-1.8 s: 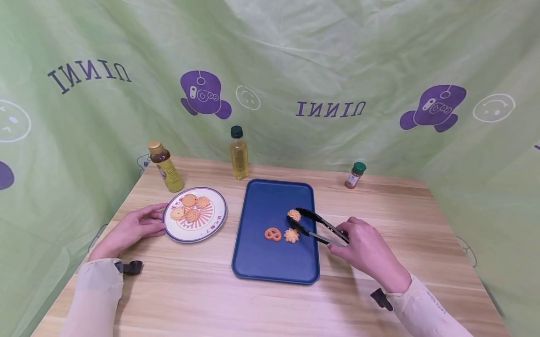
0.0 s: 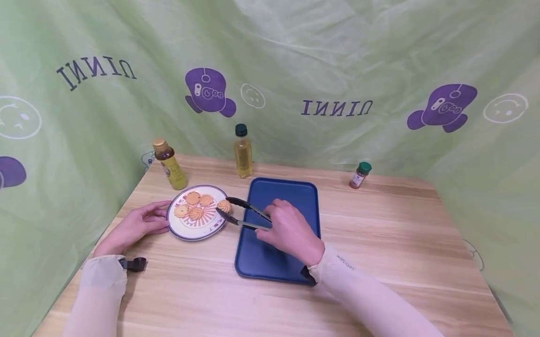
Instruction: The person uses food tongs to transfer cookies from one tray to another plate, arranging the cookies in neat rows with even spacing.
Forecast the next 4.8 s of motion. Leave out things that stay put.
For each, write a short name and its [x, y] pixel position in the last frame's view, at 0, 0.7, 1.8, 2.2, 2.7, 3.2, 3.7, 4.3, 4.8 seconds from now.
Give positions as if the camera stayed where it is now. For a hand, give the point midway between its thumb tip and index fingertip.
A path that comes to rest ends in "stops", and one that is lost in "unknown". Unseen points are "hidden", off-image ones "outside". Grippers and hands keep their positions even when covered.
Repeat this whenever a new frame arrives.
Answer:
black-tipped metal tongs: [253, 217] [239, 219] [238, 221] [243, 215] [263, 214] [294, 240] [310, 247] stops
round swirl cookie: [224, 206] [212, 209] stops
right hand: [262, 225] [247, 226] [246, 229] [252, 223] [274, 225] [305, 248] [321, 255] stops

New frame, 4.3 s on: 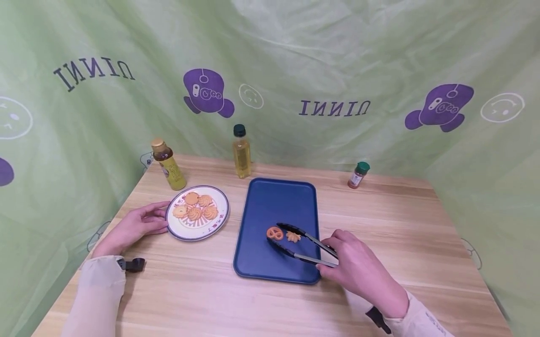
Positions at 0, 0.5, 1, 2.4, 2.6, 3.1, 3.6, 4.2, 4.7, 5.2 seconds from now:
black-tipped metal tongs: [310, 247] [310, 246] [306, 245] [215, 233] [214, 231] [214, 233] [216, 233] [243, 245] [275, 255] [309, 258]
pretzel-shaped cookie: [274, 233] [274, 233] [272, 230] [185, 225] stops
right hand: [322, 257] [321, 257] [319, 254] [227, 239] [223, 238] [222, 239] [226, 240] [253, 252] [289, 264] [322, 271]

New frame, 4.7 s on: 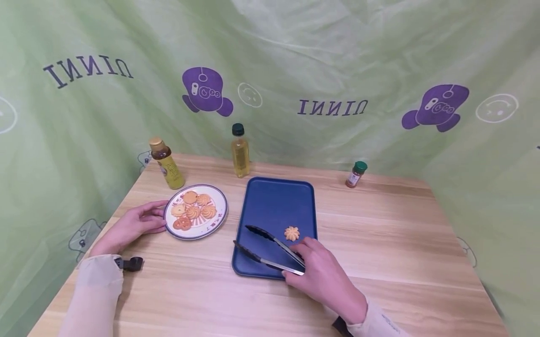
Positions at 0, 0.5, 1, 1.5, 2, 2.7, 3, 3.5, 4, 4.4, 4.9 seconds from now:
black-tipped metal tongs: [274, 254] [308, 256] [318, 257] [318, 258] [312, 254] [270, 242] [249, 240] [228, 236] [227, 234] [227, 234] [235, 233]
flower-shaped cookie: [292, 233] [292, 233] [292, 233] [290, 234] [285, 230] [241, 223] [219, 225] [202, 223] stops
right hand: [288, 263] [320, 269] [333, 273] [332, 274] [326, 268] [283, 253] [261, 251] [241, 246] [239, 244] [239, 244] [247, 242]

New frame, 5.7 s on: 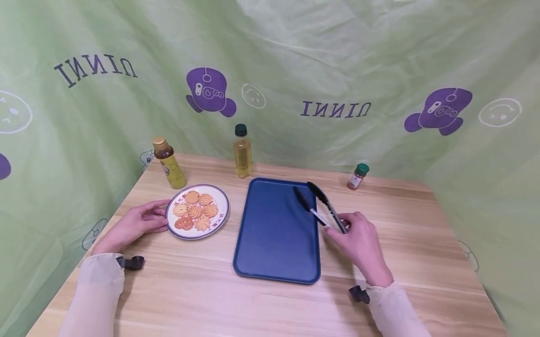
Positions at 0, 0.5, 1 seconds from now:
black-tipped metal tongs: [326, 213] [368, 219] [368, 221]
right hand: [333, 224] [375, 231] [375, 235]

